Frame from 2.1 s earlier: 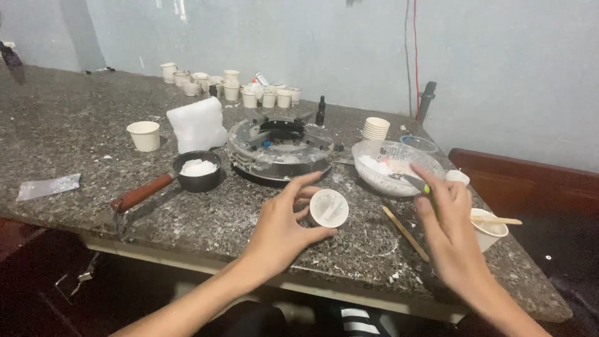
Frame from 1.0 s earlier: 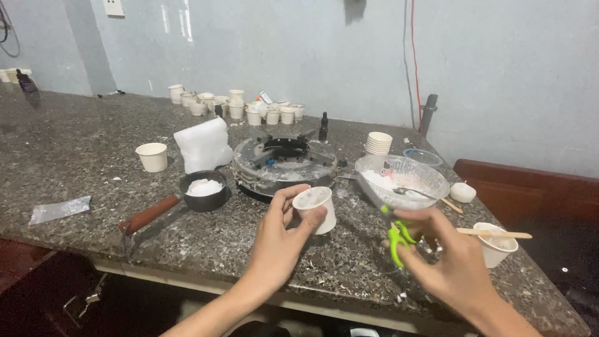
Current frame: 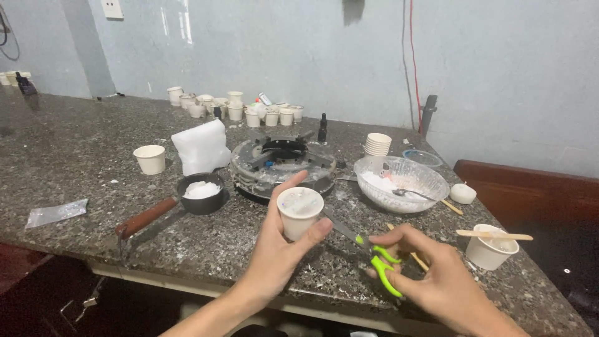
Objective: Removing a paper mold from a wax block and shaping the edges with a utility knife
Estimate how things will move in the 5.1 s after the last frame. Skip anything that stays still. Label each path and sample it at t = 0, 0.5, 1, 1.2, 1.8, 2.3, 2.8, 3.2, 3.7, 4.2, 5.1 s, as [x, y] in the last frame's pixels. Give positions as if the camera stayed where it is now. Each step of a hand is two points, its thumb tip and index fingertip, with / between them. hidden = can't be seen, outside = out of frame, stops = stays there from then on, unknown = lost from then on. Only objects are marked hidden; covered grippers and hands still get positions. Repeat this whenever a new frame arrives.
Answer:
white wax candle in paper cup mold: [300, 212] [300, 210] [299, 216] [298, 217] [300, 222] [299, 220] [297, 216] [293, 212] [288, 208] [296, 214] [296, 215]
green-handled scissors: [370, 250] [372, 252] [374, 256] [373, 256] [370, 261] [372, 264] [372, 266] [373, 263] [376, 257] [373, 265] [368, 261]
left hand: [328, 225]/[306, 174] [321, 229]/[308, 182] [323, 225]/[312, 190] [322, 222]/[312, 193] [319, 226]/[316, 198] [327, 233]/[313, 200] [327, 235]/[311, 196] [325, 231]/[306, 190] [322, 224]/[304, 187] [326, 230]/[311, 195] [322, 227]/[310, 196]
right hand: [382, 270]/[370, 247] [384, 274]/[375, 252] [374, 281]/[370, 254] [375, 283]/[367, 257] [376, 291]/[364, 264] [383, 286]/[369, 266] [382, 286]/[376, 289] [396, 277]/[391, 284] [380, 287]/[372, 258] [376, 294]/[369, 264] [374, 293]/[364, 266]

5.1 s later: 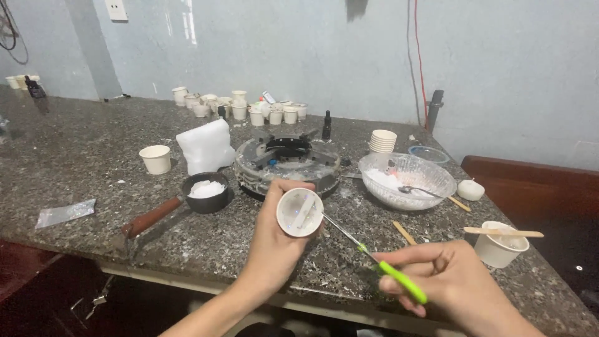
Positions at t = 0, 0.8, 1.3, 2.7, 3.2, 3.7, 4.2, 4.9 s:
white wax candle in paper cup mold: [299, 213] [363, 263] [309, 205] [345, 233] [358, 251] [341, 240] [362, 280] [338, 244]
green-handled scissors: [373, 258] [384, 246] [387, 240] [381, 240] stops
left hand: [326, 224]/[313, 193] [343, 286]/[367, 252] [325, 222]/[330, 196] [348, 227]/[363, 207] [341, 214]/[389, 229] [366, 245]/[369, 223] [360, 251]/[358, 266] [346, 223]/[360, 257]
right hand: [380, 290]/[369, 263] [390, 262]/[378, 233] [422, 262]/[391, 258] [371, 236]/[367, 227] [377, 252]/[384, 243] [370, 252]/[370, 234] [386, 283]/[386, 277] [363, 246]/[365, 237]

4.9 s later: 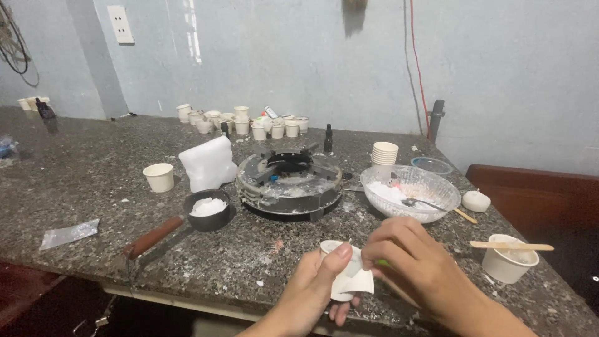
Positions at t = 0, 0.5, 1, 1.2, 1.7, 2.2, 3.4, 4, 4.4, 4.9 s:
white wax candle in paper cup mold: [342, 268] [348, 261] [339, 238] [344, 242] [339, 243] [339, 249] [339, 247] [341, 250] [343, 254] [341, 257]
torn white paper cup strip: [358, 282] [358, 266] [362, 261] [364, 259] [369, 253] [363, 265] [359, 290] [373, 295] [371, 306] [372, 307]
left hand: [349, 246]/[365, 281] [340, 226]/[366, 260] [356, 252]/[348, 215] [354, 251]/[353, 219] [342, 243]/[354, 230] [342, 244]/[352, 238] [358, 256]/[346, 227] [333, 237]/[367, 248] [349, 264]/[358, 235] [349, 258]/[347, 234]
right hand: [367, 271]/[369, 261] [362, 258]/[369, 250] [366, 248]/[361, 260] [371, 244]/[375, 265] [361, 259]/[351, 272] [354, 270]/[339, 271] [363, 260]/[376, 283] [374, 270]/[399, 293] [361, 281]/[346, 289] [361, 286]/[352, 300]

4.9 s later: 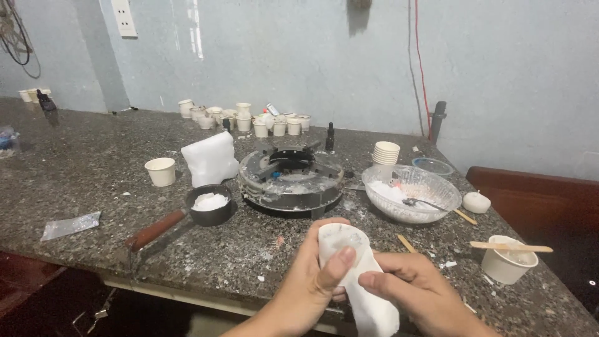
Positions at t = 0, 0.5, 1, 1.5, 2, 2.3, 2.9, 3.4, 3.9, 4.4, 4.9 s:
white wax candle in paper cup mold: [343, 250] [342, 245] [345, 254] [335, 250] [345, 261] [349, 245] [341, 316] [347, 238] [353, 254] [343, 239] [341, 239]
torn white paper cup strip: [373, 300] [376, 298] [373, 311] [374, 301] [369, 312] [356, 311] [379, 329] [365, 299] [364, 317] [368, 298] [352, 309]
left hand: [351, 250]/[349, 228] [342, 238]/[357, 226] [372, 275]/[360, 238] [330, 230]/[366, 246] [352, 271]/[367, 230] [373, 270]/[353, 222] [288, 197]/[319, 207] [365, 264]/[347, 218] [368, 280]/[365, 223] [321, 221]/[360, 221] [346, 248]/[347, 214]
right hand: [362, 278]/[352, 292] [363, 276]/[342, 282] [365, 275]/[349, 282] [374, 286]/[352, 289] [357, 290]/[344, 302] [366, 265]/[366, 288] [351, 302]/[368, 324] [370, 250]/[378, 276] [365, 275]/[359, 283] [363, 284]/[354, 291] [353, 277]/[347, 291]

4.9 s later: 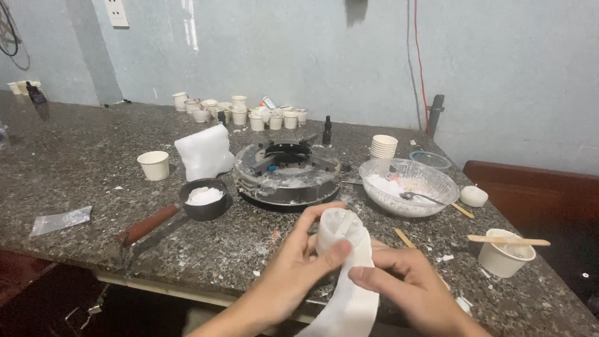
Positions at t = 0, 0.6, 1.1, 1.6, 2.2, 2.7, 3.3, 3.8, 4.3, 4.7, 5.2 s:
white wax candle in paper cup mold: [340, 234] [341, 234] [338, 235] [343, 236] [338, 247] [339, 246] [333, 238] [337, 239] [332, 232] [302, 217] [277, 203]
torn white paper cup strip: [351, 304] [349, 295] [351, 296] [378, 300] [372, 313] [371, 297] [361, 297] [365, 292] [377, 276] [370, 228] [364, 206]
left hand: [345, 244]/[345, 209] [341, 232]/[353, 213] [319, 216]/[352, 219] [338, 241]/[351, 211] [353, 267]/[352, 216] [346, 251]/[342, 200] [343, 257]/[340, 198] [345, 249]/[350, 215] [326, 232]/[340, 211] [291, 206]/[308, 193] [266, 198]/[275, 180]
right hand: [352, 273]/[345, 286] [362, 256]/[364, 278] [355, 265]/[358, 290] [363, 248]/[374, 272] [353, 261]/[368, 263] [375, 242]/[372, 257] [359, 250]/[364, 250] [365, 246]/[370, 251] [373, 236]/[363, 244] [399, 205]/[385, 214] [395, 211]/[393, 205]

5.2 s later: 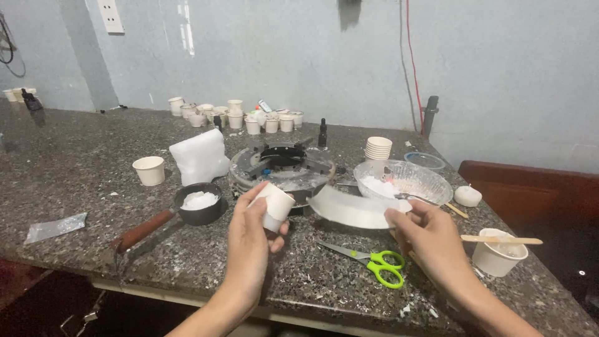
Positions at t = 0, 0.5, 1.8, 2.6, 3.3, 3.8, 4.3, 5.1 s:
white wax candle in paper cup mold: [272, 207] [320, 230] [334, 251] [337, 252] [328, 250] [330, 256] [330, 253] [330, 265]
torn white paper cup strip: [356, 210] [335, 216] stops
left hand: [261, 202]/[270, 184] [316, 227]/[325, 206] [347, 269]/[347, 223] [352, 273]/[352, 226] [343, 267]/[342, 220] [345, 272]/[347, 228] [348, 273]/[339, 239] [338, 242]/[350, 227]
right hand: [390, 213]/[388, 207] [369, 235]/[361, 220] [345, 256]/[357, 256] [354, 259]/[360, 255] [347, 257]/[351, 255] [351, 267]/[358, 262] [356, 258]/[359, 256] [350, 265]/[351, 260]

